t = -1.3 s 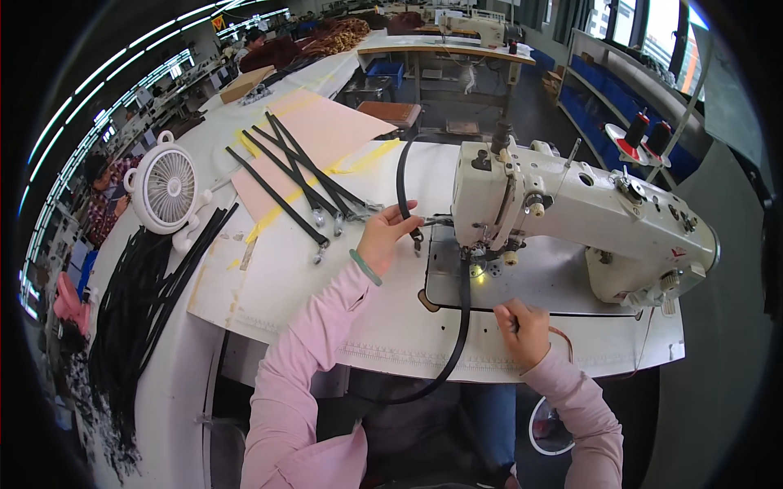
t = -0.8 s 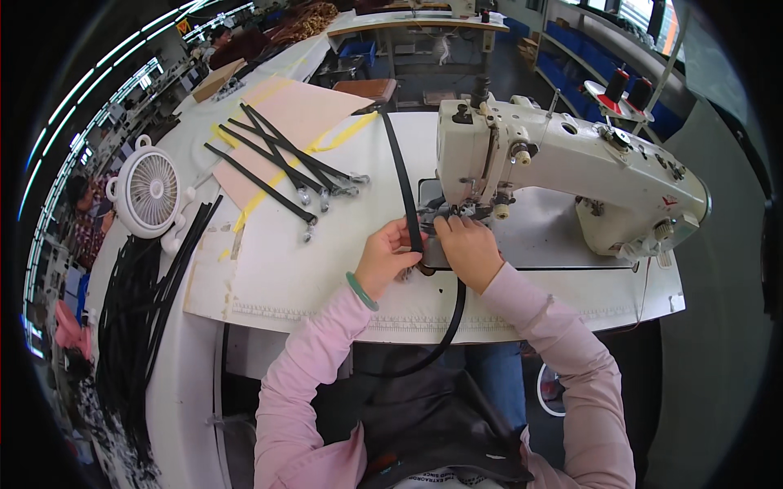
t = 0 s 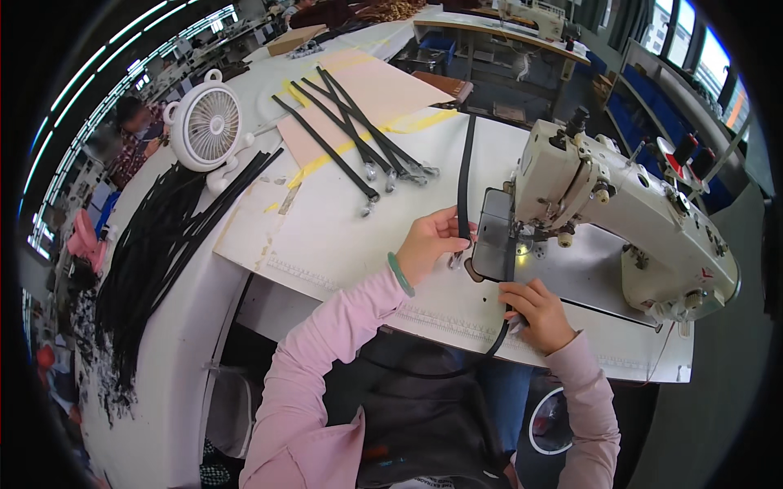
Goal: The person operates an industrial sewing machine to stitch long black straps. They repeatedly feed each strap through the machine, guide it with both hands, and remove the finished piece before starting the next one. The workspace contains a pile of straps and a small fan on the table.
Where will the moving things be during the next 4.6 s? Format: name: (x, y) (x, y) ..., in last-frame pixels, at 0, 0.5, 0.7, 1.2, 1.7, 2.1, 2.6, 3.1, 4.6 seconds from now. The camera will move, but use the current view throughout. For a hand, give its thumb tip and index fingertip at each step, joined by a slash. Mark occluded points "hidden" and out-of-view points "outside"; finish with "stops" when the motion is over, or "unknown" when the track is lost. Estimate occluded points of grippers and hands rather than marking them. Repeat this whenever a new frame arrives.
long black strap with metal clasp: (466, 156) (257, 125) hidden hidden hidden hidden hidden hidden hidden
long black strap with metal clasp: (500, 337) (496, 339) (499, 342) (519, 343) (519, 333) (522, 327) (521, 314) (521, 290) (520, 260)
left hand: (461, 239)/(464, 204) (117, 255)/(120, 236) (114, 292)/(123, 284) (468, 277)/(483, 270) (500, 270)/(507, 254) (499, 273)/(508, 255) stops
right hand: (513, 316)/(507, 299) (511, 317)/(504, 300) (513, 318)/(507, 301) (505, 326)/(502, 310) (505, 330)/(501, 315) (503, 331)/(502, 318) (505, 332)/(503, 319) (505, 330)/(502, 317) (522, 318)/(511, 304)

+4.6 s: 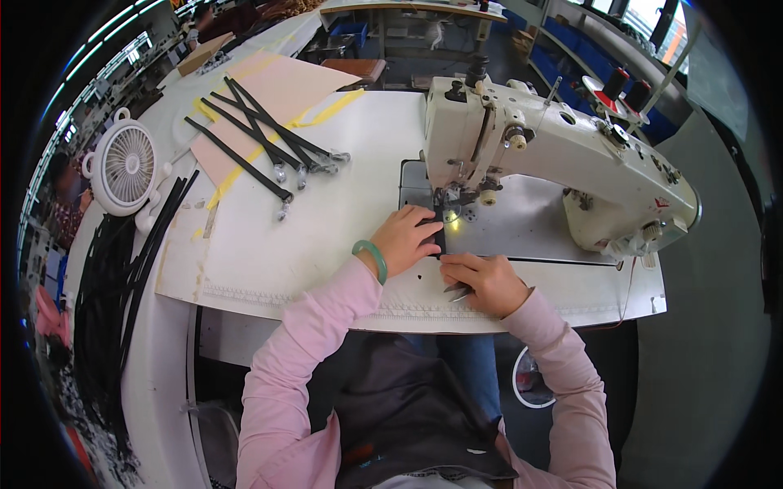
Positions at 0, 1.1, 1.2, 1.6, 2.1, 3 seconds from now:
long black strap with metal clasp: (439, 230) (438, 196) (437, 195) (449, 195) (381, 132) (365, 130)
small metal thread snips: (459, 291) (511, 266) (529, 272) (713, 202) hidden hidden
sewing machine handwheel: (696, 213) (696, 213) (696, 213) (706, 212) (713, 217) (700, 214)
left hand: (434, 249)/(438, 226) (424, 198)/(428, 192) (428, 192)/(435, 187) (439, 192)/(442, 189) (424, 203)/(417, 197) (430, 207)/(426, 201)
right hand: (467, 286)/(451, 275) (506, 258)/(503, 248) (528, 252)/(525, 244) (709, 195)/(713, 195) (703, 216)/(701, 218) (691, 232)/(686, 230)

